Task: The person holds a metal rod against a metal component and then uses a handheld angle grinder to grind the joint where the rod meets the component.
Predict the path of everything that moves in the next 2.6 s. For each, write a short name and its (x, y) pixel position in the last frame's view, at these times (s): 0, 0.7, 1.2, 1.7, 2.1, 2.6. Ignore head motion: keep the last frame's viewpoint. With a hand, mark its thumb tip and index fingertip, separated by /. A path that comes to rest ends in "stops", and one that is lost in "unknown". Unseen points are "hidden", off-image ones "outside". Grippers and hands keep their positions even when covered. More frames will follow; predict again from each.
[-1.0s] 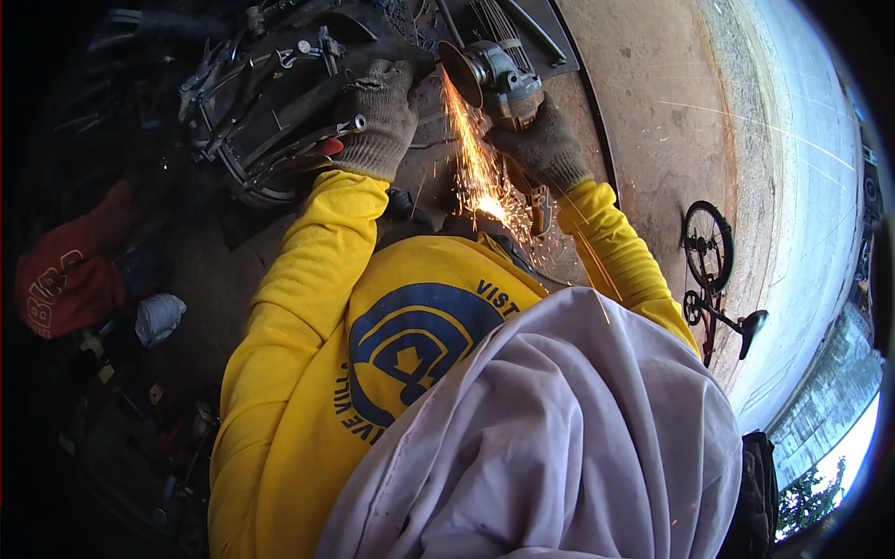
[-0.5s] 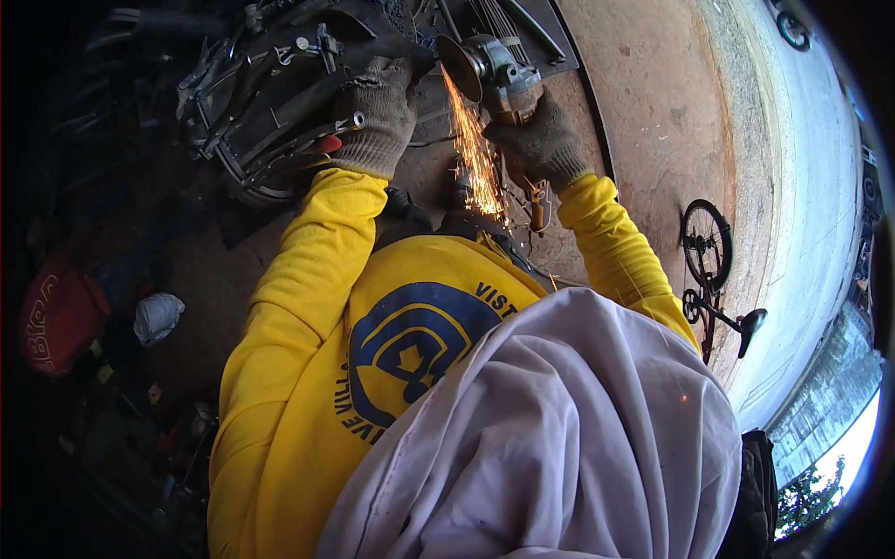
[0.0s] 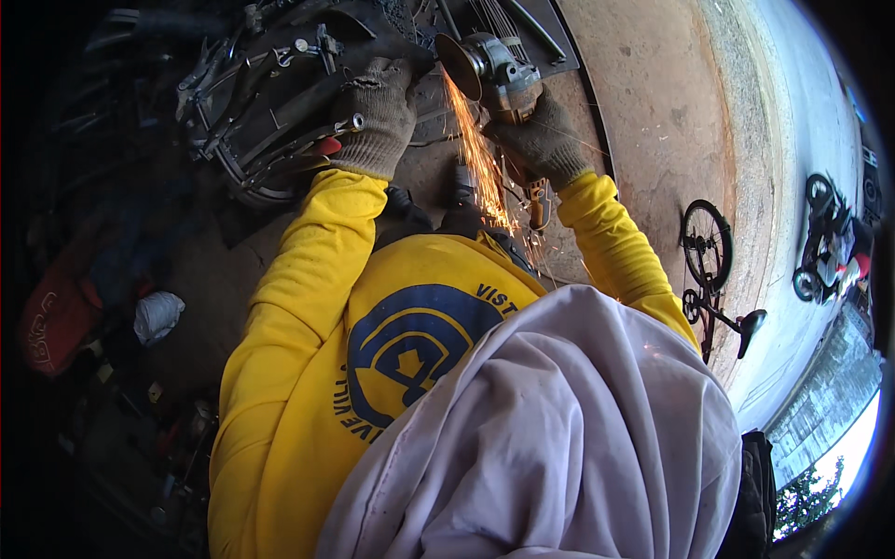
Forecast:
orange and gray angle grinder: (512, 102) (512, 106) (527, 115) stops
short dark metal rod: (422, 70) (420, 73) (427, 84) (445, 72) stops
left hand: (408, 81)/(409, 63) (404, 87)/(407, 69) (422, 84)/(421, 69) (436, 87)/(438, 85) (436, 91)/(438, 88) (433, 94)/(434, 92)
right hand: (488, 129)/(510, 92) (488, 135)/(515, 99) (501, 145)/(525, 110) (504, 144)/(544, 104) stops

